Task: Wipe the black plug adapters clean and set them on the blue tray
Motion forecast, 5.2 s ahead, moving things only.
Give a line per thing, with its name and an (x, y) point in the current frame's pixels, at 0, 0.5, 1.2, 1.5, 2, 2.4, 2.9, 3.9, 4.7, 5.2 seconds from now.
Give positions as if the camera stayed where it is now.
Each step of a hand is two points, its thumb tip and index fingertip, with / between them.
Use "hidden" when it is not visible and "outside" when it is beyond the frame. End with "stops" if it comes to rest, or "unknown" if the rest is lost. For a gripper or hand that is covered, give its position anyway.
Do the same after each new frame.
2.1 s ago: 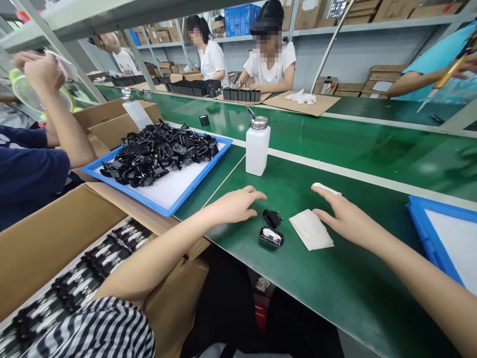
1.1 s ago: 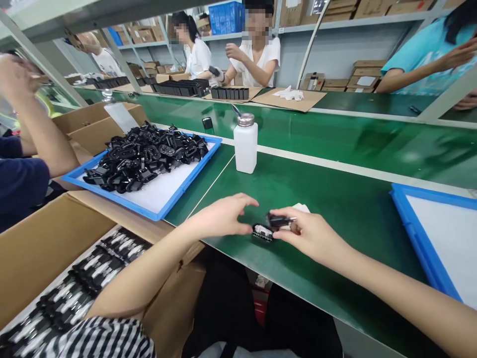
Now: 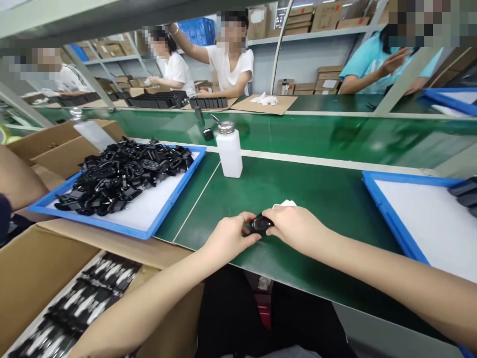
black adapter body: (257, 227) (256, 226) (260, 220) (256, 220) (255, 219) (253, 219) (266, 221) hidden outside hidden
black two-pin plug cap: (262, 223) (261, 222) (263, 216) (259, 217) (257, 217) (256, 218) (269, 217) hidden outside hidden
left hand: (259, 235)/(258, 218) (262, 231)/(261, 218) (259, 225)/(261, 214) (258, 226)/(253, 211) (257, 224)/(249, 224) (253, 224)/(247, 226) (259, 229)/(256, 222) (264, 233)/(256, 224) (262, 228)/(255, 227) (258, 236)/(257, 230)
right hand: (270, 226)/(267, 221) (272, 222)/(267, 220) (266, 222)/(265, 215) (266, 225)/(264, 215) (265, 224)/(266, 220) (261, 224)/(263, 220) (273, 227)/(271, 214) outside outside (442, 217)/(448, 215)

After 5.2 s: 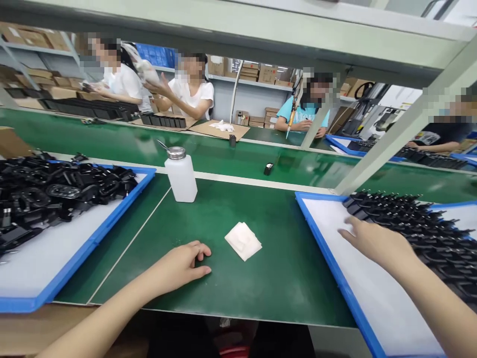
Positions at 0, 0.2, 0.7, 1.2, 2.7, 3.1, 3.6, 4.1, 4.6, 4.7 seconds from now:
black adapter body: (268, 169) (268, 169) (252, 173) (209, 246) (213, 249) stops
black two-pin plug cap: hidden hidden hidden hidden hidden (42, 215) (118, 193) (218, 228) (219, 238) (217, 239)
left hand: (209, 267)/(209, 259) (208, 267)/(209, 258) (213, 261)/(210, 253) (215, 262)/(211, 240) (54, 241)/(40, 229) (55, 223)/(53, 215) (109, 213)/(114, 203) (209, 238)/(211, 235) (202, 260)/(202, 236) (204, 264)/(204, 233)
right hand: (338, 226)/(341, 223) (289, 181)/(285, 172) (256, 181)/(257, 175) (236, 234)/(233, 218) (246, 222)/(249, 203) (246, 226)/(245, 207) (245, 220)/(241, 209) (224, 235)/(219, 225) (222, 241)/(220, 237) (220, 241)/(219, 237)

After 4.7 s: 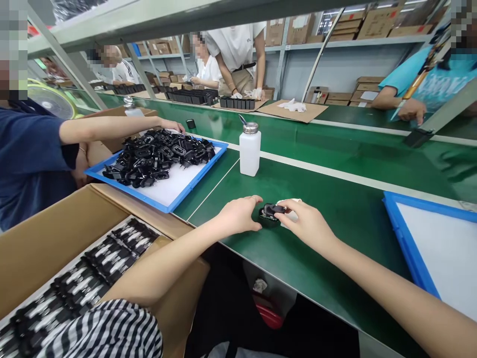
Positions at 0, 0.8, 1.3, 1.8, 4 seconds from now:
left hand: (260, 226)/(263, 202) (264, 222)/(265, 209) (264, 237)/(265, 217) (269, 224)/(272, 215) (269, 237)/(266, 224)
right hand: (277, 212)/(276, 209) (271, 220)/(271, 209) (274, 223)/(276, 220) (278, 221)/(280, 217) (277, 218)/(270, 209)

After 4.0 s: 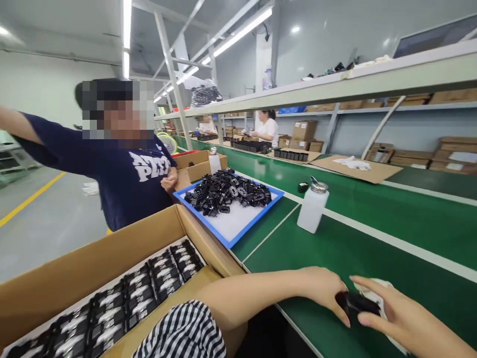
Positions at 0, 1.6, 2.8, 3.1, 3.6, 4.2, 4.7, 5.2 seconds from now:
black adapter body: (303, 188) (303, 188) (303, 188) (318, 219) (344, 273) (351, 270) (339, 265) (347, 270)
white wiping cloth: (376, 303) (376, 303) (376, 303) (376, 303) (376, 303) (369, 263) (343, 264) (384, 279)
left hand: (345, 328)/(337, 304) (353, 312)/(340, 300) (341, 313)/(340, 306) unknown

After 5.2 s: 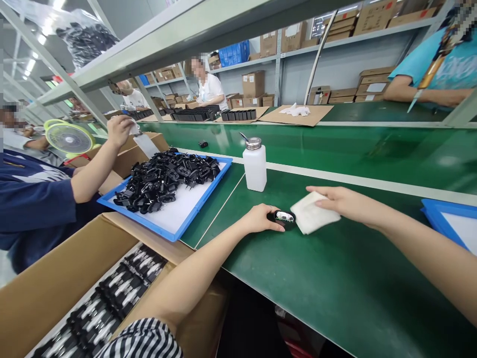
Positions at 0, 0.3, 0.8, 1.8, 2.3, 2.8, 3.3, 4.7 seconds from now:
black adapter body: (283, 220) (272, 218) (281, 219) stops
black two-pin plug cap: hidden hidden hidden hidden hidden (192, 185) (283, 212) (285, 216)
white wiping cloth: (314, 213) (278, 211) (308, 214) (312, 232) (309, 236) stops
left hand: (285, 230)/(285, 220) (285, 230)/(284, 217) (284, 231)/(284, 221) (270, 230)/(275, 201) (195, 190)/(189, 187) (193, 191)/(187, 181) (279, 218)/(283, 203) (286, 229)/(279, 216)
right hand: (314, 202)/(302, 189) (286, 215)/(277, 192) (316, 215)/(298, 198) (318, 214)/(305, 199) (320, 212)/(312, 207) (317, 205)/(312, 205) (305, 199)/(290, 193) (293, 218)/(285, 214)

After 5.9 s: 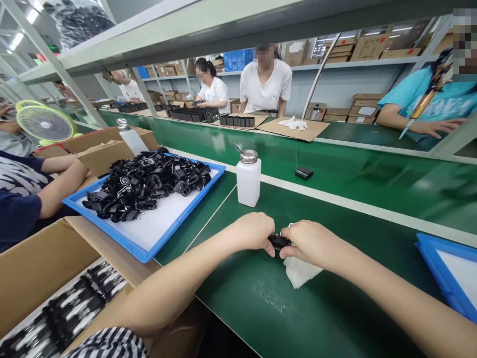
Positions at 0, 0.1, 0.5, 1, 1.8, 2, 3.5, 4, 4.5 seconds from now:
black adapter body: (279, 245) (278, 246) (281, 248) (278, 233) (275, 240) (275, 240) (275, 240) (275, 240) hidden
black two-pin plug cap: (281, 240) (281, 241) (283, 241) (279, 228) (277, 231) (277, 231) (277, 231) (277, 231) hidden
black adapter body: (303, 173) (303, 173) (303, 173) (325, 181) (271, 280) (270, 279) (275, 286) stops
black two-pin plug cap: hidden hidden hidden hidden hidden hidden hidden (152, 187) (272, 249)
white wiping cloth: (301, 271) (301, 271) (301, 271) (301, 271) (301, 271) (302, 266) (310, 306) stops
left hand: (277, 255)/(264, 246) (277, 255)/(266, 247) (278, 263)/(275, 240) (281, 247)/(274, 227) (265, 313)/(263, 259) (274, 303)/(266, 275) (164, 215)/(159, 205) (149, 199)/(148, 188) (267, 243)/(272, 250)
right hand: (283, 252)/(289, 248) (282, 251)/(289, 248) (283, 219)/(275, 212) (319, 183)/(326, 169) (298, 248)/(304, 241) (305, 252)/(315, 257) unknown

